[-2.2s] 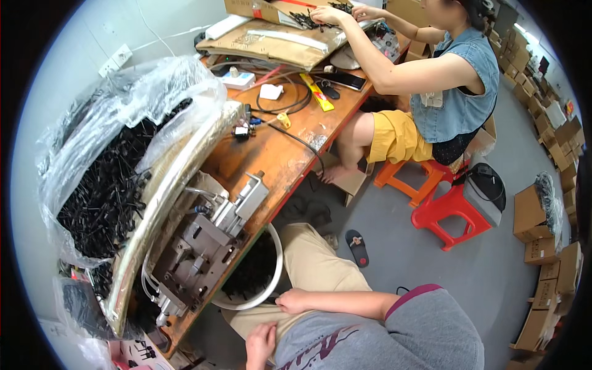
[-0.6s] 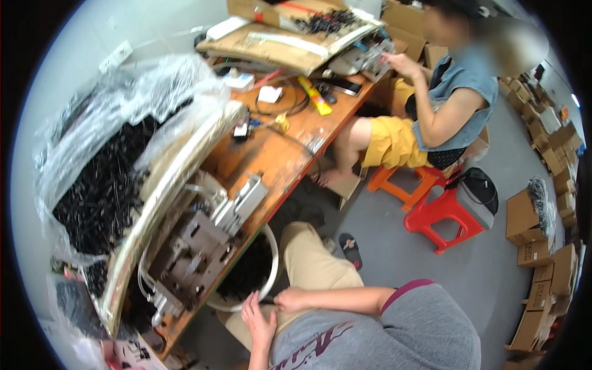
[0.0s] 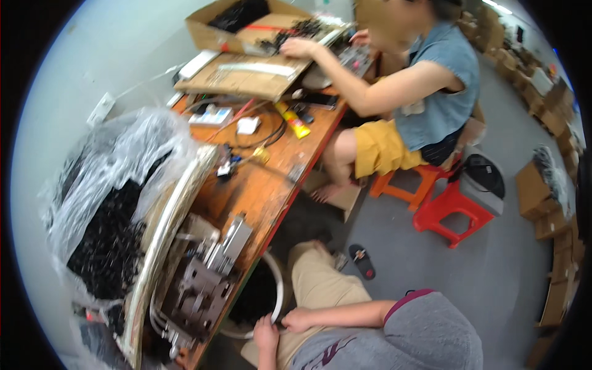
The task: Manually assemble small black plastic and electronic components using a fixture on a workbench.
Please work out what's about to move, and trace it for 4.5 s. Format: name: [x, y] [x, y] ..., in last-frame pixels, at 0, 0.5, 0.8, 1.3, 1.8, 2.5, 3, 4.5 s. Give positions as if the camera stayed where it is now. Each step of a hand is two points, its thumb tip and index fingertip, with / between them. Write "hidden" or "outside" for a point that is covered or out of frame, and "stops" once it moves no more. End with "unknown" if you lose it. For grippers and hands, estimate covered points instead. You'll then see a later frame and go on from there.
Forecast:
black plastic stem with knob head: hidden hidden hidden hidden [139, 254] [141, 259] [178, 305] [202, 322]
black plastic stem with knob head: hidden hidden hidden hidden [148, 230] [149, 202] [156, 233] [202, 297]
left hand: [274, 326]/[270, 315] [293, 335]/[291, 326] [298, 330]/[294, 323] [245, 357]/[241, 352] [138, 261]/[131, 254] [148, 264]/[136, 254] [199, 321]/[184, 310] [225, 335]/[210, 332]
right hand: [290, 330]/[291, 328] [287, 351]/[280, 348] [241, 340]/[233, 339] [223, 296]/[220, 296] [147, 239]/[144, 228] [142, 193]/[143, 193] [157, 238]/[157, 231] [228, 314]/[220, 310]

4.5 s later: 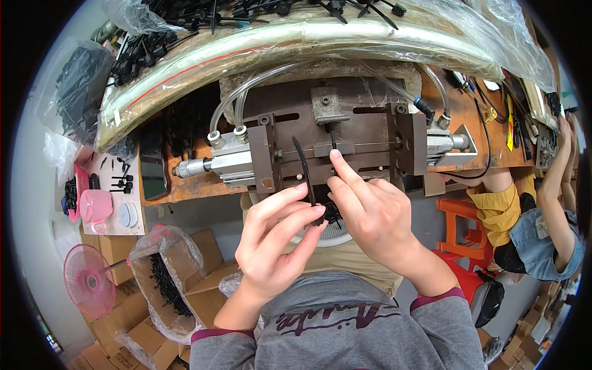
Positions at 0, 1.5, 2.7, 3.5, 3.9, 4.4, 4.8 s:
black plastic stem with knob head: [306, 178] [331, 235] [343, 232] [339, 238] [335, 238] [330, 229] [332, 242]
black plastic stem with knob head: [333, 144] [338, 168] hidden hidden hidden hidden hidden
left hand: [318, 223]/[315, 208] [318, 285]/[314, 260] [341, 282]/[338, 261] [333, 276]/[333, 261] [334, 280]/[330, 262] [327, 271]/[325, 256] [328, 277]/[322, 263]
right hand: [343, 198]/[341, 183] [350, 198]/[325, 192] [365, 180]/[338, 204] [354, 198]/[336, 212] [347, 204]/[332, 216] [354, 195]/[322, 202] [356, 188]/[342, 181]

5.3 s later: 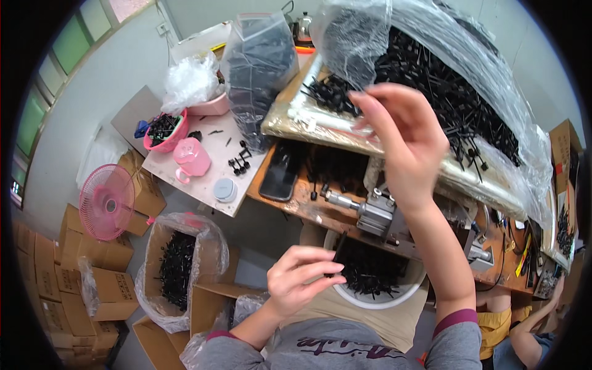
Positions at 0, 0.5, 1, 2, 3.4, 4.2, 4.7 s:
black plastic stem with knob head: [331, 272] [277, 246] [247, 191] [222, 170] hidden hidden hidden
black plastic stem with knob head: hidden hidden hidden hidden hidden [460, 228] [425, 273]
black plastic stem with knob head: hidden hidden hidden hidden [473, 155] [461, 246] [444, 264]
left hand: [343, 283]/[336, 266] [289, 256]/[277, 241] [257, 188]/[254, 183] [224, 169]/[218, 169] [390, 277]/[405, 263] [411, 262]/[421, 234] [407, 300]/[421, 284]
right hand: [365, 106]/[366, 92] [306, 29]/[307, 26] [419, 214]/[412, 209] [403, 277]/[398, 273] [478, 165]/[479, 150] [461, 233]/[454, 224] [439, 270]/[442, 242]

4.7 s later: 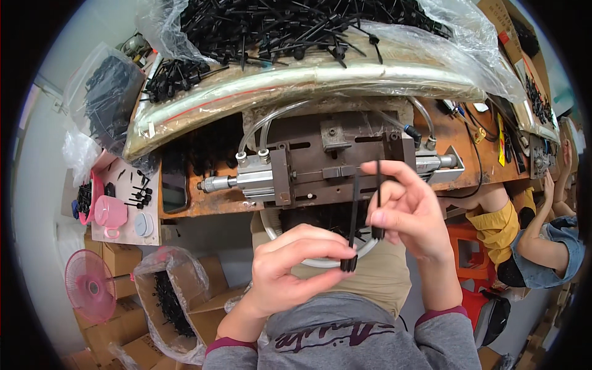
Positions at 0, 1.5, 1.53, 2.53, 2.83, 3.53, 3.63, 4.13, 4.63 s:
black plastic stem with knob head: [352, 227] [338, 166] [338, 165] hidden hidden hidden hidden hidden hidden
black plastic stem with knob head: [378, 203] [379, 212] [379, 210] [361, 238] [364, 243] [338, 169] [339, 166] [340, 162] hidden
black plastic stem with knob head: [376, 48] [376, 48] [376, 48] [376, 48] [376, 48] [375, 47] [367, 49] [408, 38] [348, 150]
left hand: [345, 269]/[347, 248] [341, 215]/[342, 198] [342, 216]/[344, 198] [350, 277]/[355, 258] [353, 282]/[357, 261] [343, 219]/[344, 206] [343, 217]/[344, 203] [344, 213]/[342, 200] [345, 198]/[343, 174]
right hand: [373, 216]/[366, 173] [368, 209]/[380, 216] [369, 207]/[380, 214] [368, 200]/[356, 207] [373, 205]/[366, 216] [382, 44]/[375, 35] [376, 52]/[370, 45] [405, 35]/[401, 22] [342, 148]/[336, 133]

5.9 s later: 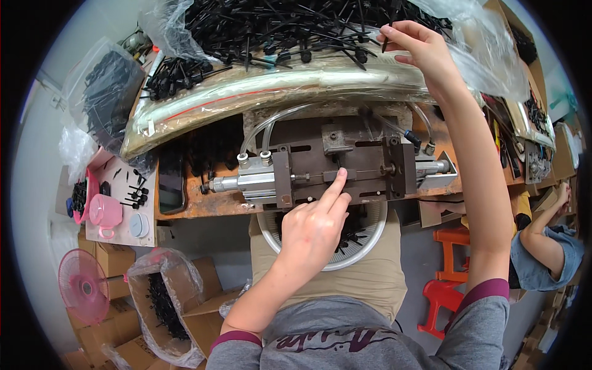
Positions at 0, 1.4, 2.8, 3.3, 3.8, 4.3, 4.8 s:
black plastic stem with knob head: [388, 35] [361, 248] [327, 216] [340, 178] [339, 170] [343, 189] hidden
black plastic stem with knob head: hidden [359, 172] [346, 169] [376, 156] [392, 196] [369, 211] [339, 172]
left hand: [343, 217]/[343, 202] [349, 286]/[348, 267] [330, 255]/[324, 238] [343, 227]/[342, 214] [341, 217]/[342, 202] [356, 256]/[362, 236] [340, 221]/[343, 207]
right hand: [386, 27]/[384, 34] [376, 217]/[369, 220] [340, 177]/[341, 166] [382, 155]/[385, 139] [388, 186]/[399, 152] [364, 200]/[369, 163] [344, 43]/[343, 29]

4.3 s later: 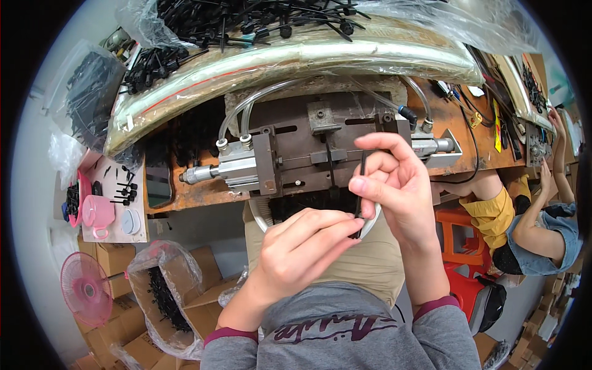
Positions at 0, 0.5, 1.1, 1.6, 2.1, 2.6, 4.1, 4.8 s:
black plastic stem with knob head: [361, 194] [328, 152] [328, 148] [329, 155] hidden hidden hidden hidden
black plastic stem with knob head: hidden hidden [333, 19] outside outside [336, 166] [311, 179] [329, 149]
black plastic stem with knob head: hidden hidden hidden hidden outside [374, 145] hidden hidden
left hand: [349, 243]/[354, 222] [332, 205]/[334, 190] [333, 200]/[333, 186] [342, 214]/[339, 198] [347, 215]/[338, 180] [328, 199]/[330, 148] [312, 213]/[312, 196] [328, 198]/[334, 184]
right hand: [355, 182]/[360, 141] [328, 17]/[327, 2] [351, 22]/[349, 14] outside outside [365, 170]/[355, 150] [375, 181]/[370, 175] [335, 219]/[342, 218]

